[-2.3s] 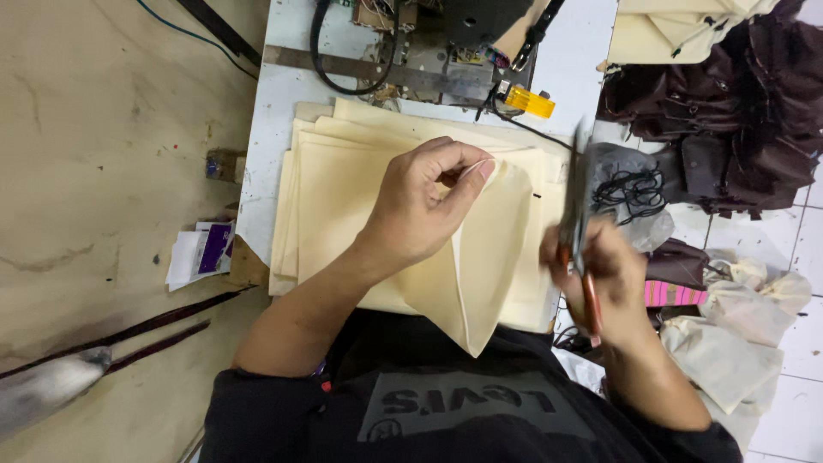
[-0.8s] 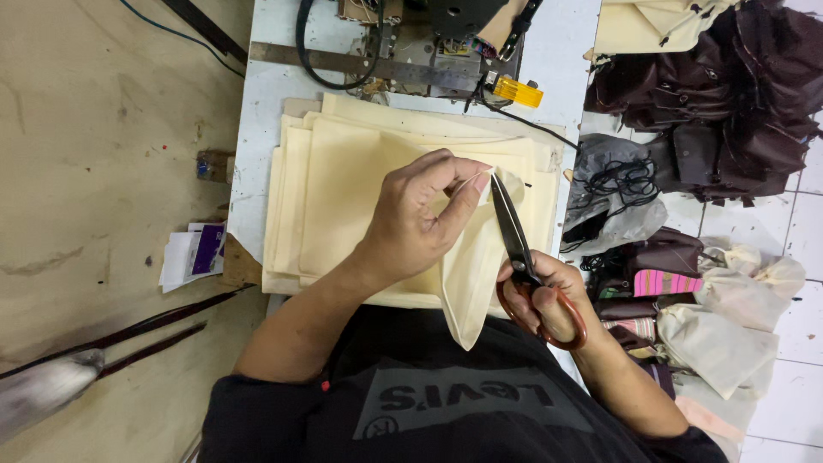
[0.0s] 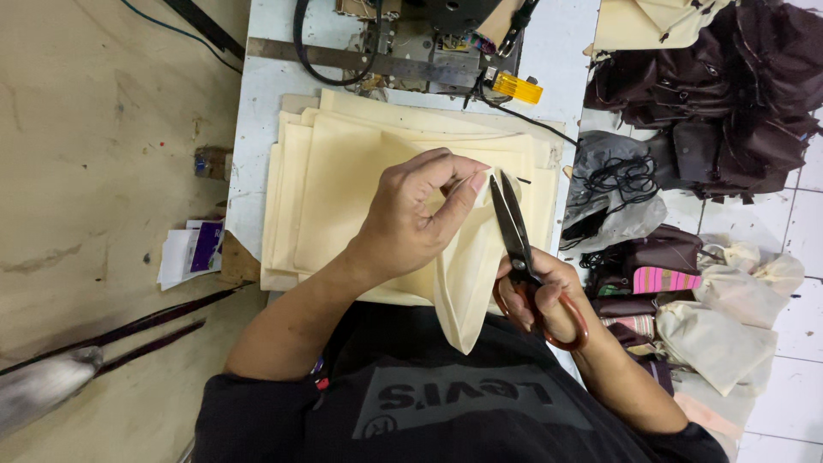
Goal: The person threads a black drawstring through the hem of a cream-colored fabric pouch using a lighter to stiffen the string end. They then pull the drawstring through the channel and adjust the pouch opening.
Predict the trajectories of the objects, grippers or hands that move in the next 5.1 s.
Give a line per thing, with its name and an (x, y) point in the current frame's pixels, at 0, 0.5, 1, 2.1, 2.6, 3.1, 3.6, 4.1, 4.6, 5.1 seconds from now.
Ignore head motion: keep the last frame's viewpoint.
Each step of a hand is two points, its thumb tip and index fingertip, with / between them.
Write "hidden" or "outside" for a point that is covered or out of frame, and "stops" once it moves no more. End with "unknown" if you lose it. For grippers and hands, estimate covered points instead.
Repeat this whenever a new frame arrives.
cream fabric pouch: (460, 257) (453, 261) (420, 288) (371, 288) (415, 272) (421, 275) (415, 273) (438, 273) (465, 267) (475, 262)
orange-handled scissors: (522, 266) (545, 262) (575, 259) (582, 250) (584, 228) (589, 227) (592, 225) (589, 230) (583, 239) (580, 241)
left hand: (479, 176)/(487, 182) (479, 181)/(485, 189) (473, 206)/(466, 216) (457, 197)/(425, 214) (474, 180)/(464, 201) (475, 188)/(464, 210) (476, 197)/(466, 216) (486, 202)/(488, 209) (495, 207)/(500, 206) (495, 207)/(500, 200)
right hand: (551, 290)/(495, 274) (554, 288)/(523, 270) (596, 294)/(550, 277) (601, 284)/(560, 267) (555, 264)/(579, 205) (572, 244)/(590, 195) (577, 249)/(596, 196) (562, 259)/(588, 204) (547, 271)/(575, 216) (548, 265)/(580, 215)

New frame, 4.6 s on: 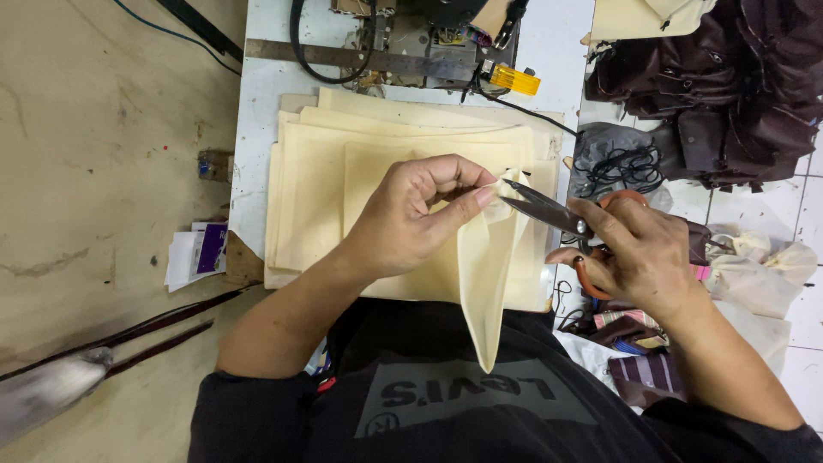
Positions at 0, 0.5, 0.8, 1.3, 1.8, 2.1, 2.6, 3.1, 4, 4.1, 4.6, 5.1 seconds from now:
cream fabric pouch: (463, 257) (473, 252) (475, 252) (462, 253) (460, 259) (461, 264) (461, 245) (459, 252) (461, 254) (461, 254) (451, 245) (437, 233)
orange-handled scissors: (583, 228) (580, 230) (582, 230) (583, 175) (547, 175) (548, 161) (633, 225) (553, 280) (542, 285) (541, 284) (523, 284) (514, 276)
left hand: (491, 196)/(496, 196) (491, 197)/(496, 190) (491, 194)/(495, 189) (463, 173)/(482, 163) (475, 171)/(482, 181) (497, 198)/(488, 188) (479, 171)/(485, 172) (482, 181)/(493, 187) (484, 184)/(492, 189) (484, 186)/(493, 190) stops
right hand: (547, 261)/(574, 205) (549, 255)/(579, 203) (551, 258)/(582, 207) (517, 198)/(552, 167) (514, 196)/(536, 169) (524, 200)/(522, 170) (624, 253)/(585, 238) (616, 293)/(525, 303) (609, 292)/(518, 307) (607, 292)/(519, 307) (586, 295)/(495, 300) (505, 309)/(493, 276)

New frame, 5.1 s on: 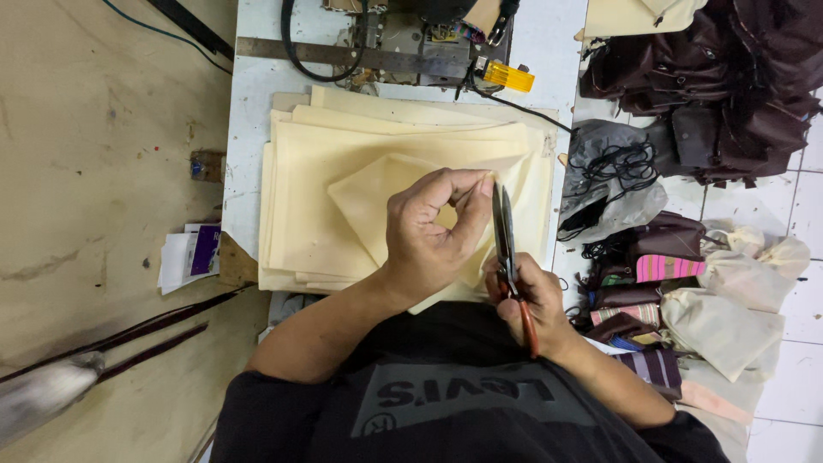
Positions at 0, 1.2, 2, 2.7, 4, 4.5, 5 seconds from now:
cream fabric pouch: (431, 231) (439, 242) (447, 259) (416, 271) (391, 233) (397, 215) (433, 205)
orange-handled scissors: (509, 274) (510, 277) (531, 282) (569, 283) (584, 270) (602, 270) (602, 240)
left hand: (484, 182)/(492, 186) (478, 188)/(484, 189) (486, 196)/(496, 198) (482, 215)/(464, 228) (441, 213)/(453, 211) (485, 221)/(462, 221) (500, 187)/(491, 206)
right hand: (500, 307)/(489, 274) (553, 302)/(482, 287) (584, 301)/(503, 292) (620, 306)/(546, 298) (634, 295)/(582, 292) (611, 297)/(576, 264) (569, 282)/(594, 218)

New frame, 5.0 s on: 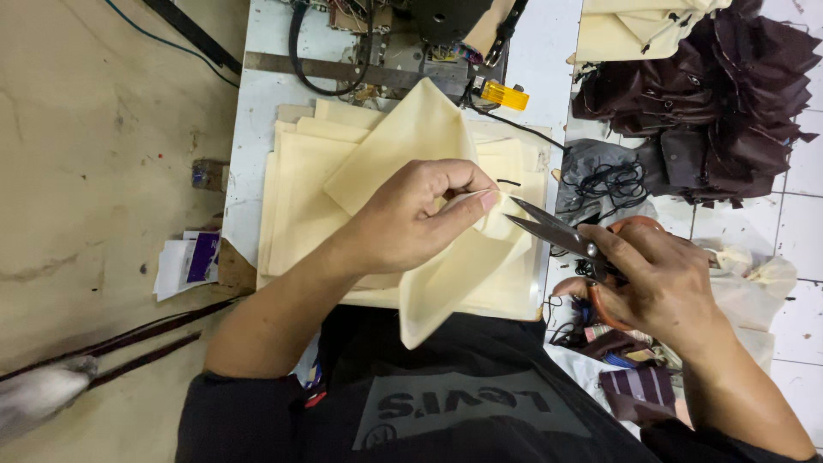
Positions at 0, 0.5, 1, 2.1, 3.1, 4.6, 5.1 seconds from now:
cream fabric pouch: (431, 212) (454, 233) (424, 226) (374, 206) (396, 255) (426, 293) (423, 257)
orange-handled scissors: (592, 250) (588, 244) (609, 184) (528, 63) stops
black drawstring: hidden hidden hidden hidden (482, 225) (509, 300) (506, 268)
metal threading needle: hidden hidden hidden hidden (453, 196) (480, 277) (478, 263)
left hand: (494, 196)/(487, 215) (497, 196)/(499, 212) (400, 165)/(409, 154) (395, 188)/(388, 168) (409, 201)/(421, 207) (418, 276)/(445, 262) (445, 266)/(449, 263)
right hand: (560, 292)/(584, 230) (549, 276)/(584, 220) (573, 201)/(604, 174) (464, 112)/(456, 91) (483, 200)/(479, 196) (503, 287)/(499, 278) (496, 276)/(493, 269)

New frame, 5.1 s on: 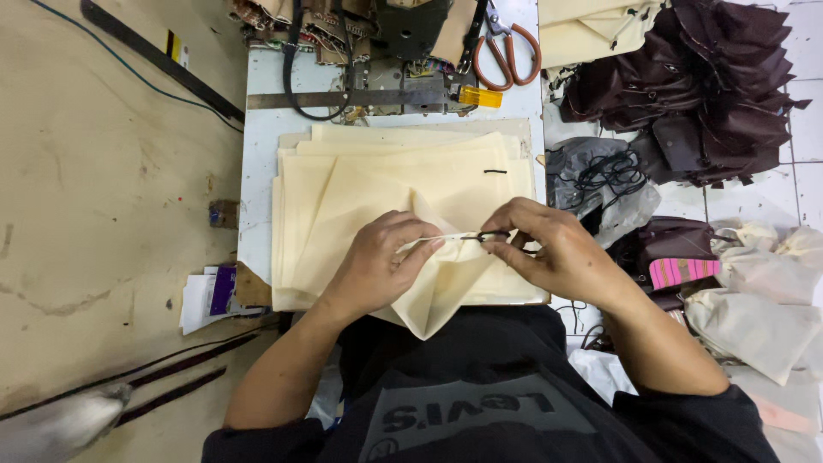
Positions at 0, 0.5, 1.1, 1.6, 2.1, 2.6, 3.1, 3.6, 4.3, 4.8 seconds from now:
cream fabric pouch: (418, 238) (412, 236) (397, 234) (395, 227) (392, 201) (390, 183) (399, 171) (408, 160) (421, 153) (428, 164)
black drawstring: (496, 235) (491, 210) (473, 205) (469, 211) (497, 195) (481, 220) (508, 210) hidden hidden hidden
metal threading needle: (469, 235) (457, 209) hidden hidden hidden hidden hidden hidden hidden hidden
left hand: (440, 245)/(444, 242) (430, 213)/(435, 214) (432, 206)/(440, 207) (437, 207)/(441, 209) (417, 205)/(420, 203) (446, 207)/(443, 217) (428, 206)/(432, 212) (432, 217)/(436, 218) (419, 212)/(422, 216) (433, 227)/(431, 230)
right hand: (489, 245)/(485, 238) (478, 219)/(474, 209) (463, 215)/(460, 194) (461, 212)/(457, 198) (481, 198)/(480, 195) (470, 215)/(474, 207) (477, 213)/(476, 207) (476, 218)/(474, 217) (476, 220)/(474, 215) (459, 235)/(457, 231)

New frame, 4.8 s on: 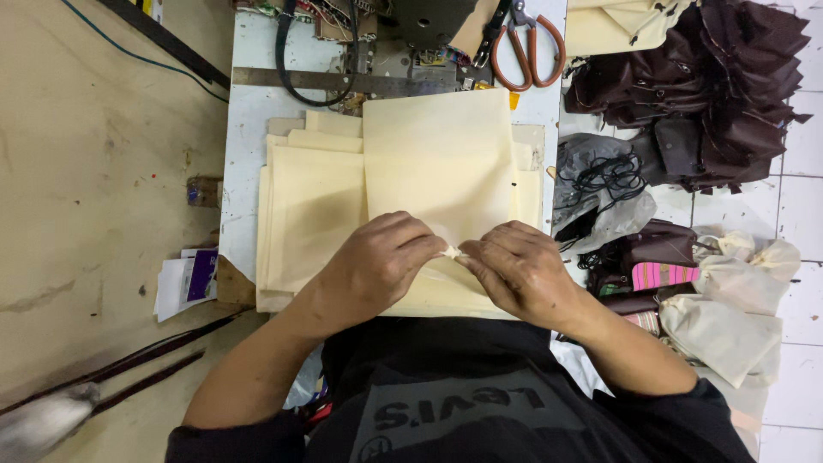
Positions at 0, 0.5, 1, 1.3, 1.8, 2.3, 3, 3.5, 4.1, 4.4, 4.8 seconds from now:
cream fabric pouch: (440, 180) (462, 176) (461, 181) (475, 176) (476, 180) (473, 189) (468, 176) (465, 189) (467, 187) stops
black drawstring: hidden hidden hidden hidden hidden hidden hidden (480, 308) (493, 297) (448, 298) (434, 288)
left hand: (439, 250)/(437, 252) (399, 233)/(412, 232) (429, 242)/(437, 243) (424, 239)/(441, 240) (399, 219)/(423, 205) (422, 231)/(430, 226) (435, 234)/(443, 229) (415, 226)/(424, 217) (429, 234)/(438, 234) (373, 230)/(406, 215) (439, 252)/(442, 243)
right hand: (467, 260)/(464, 254) (485, 253)/(479, 245) (486, 255)/(478, 251) (477, 259)/(478, 247) (496, 231)/(489, 223) (498, 235)/(487, 234) (487, 239)/(485, 235) (491, 236)/(488, 245) (486, 249)/(485, 245) (485, 237)/(482, 237) (459, 254)/(457, 254)

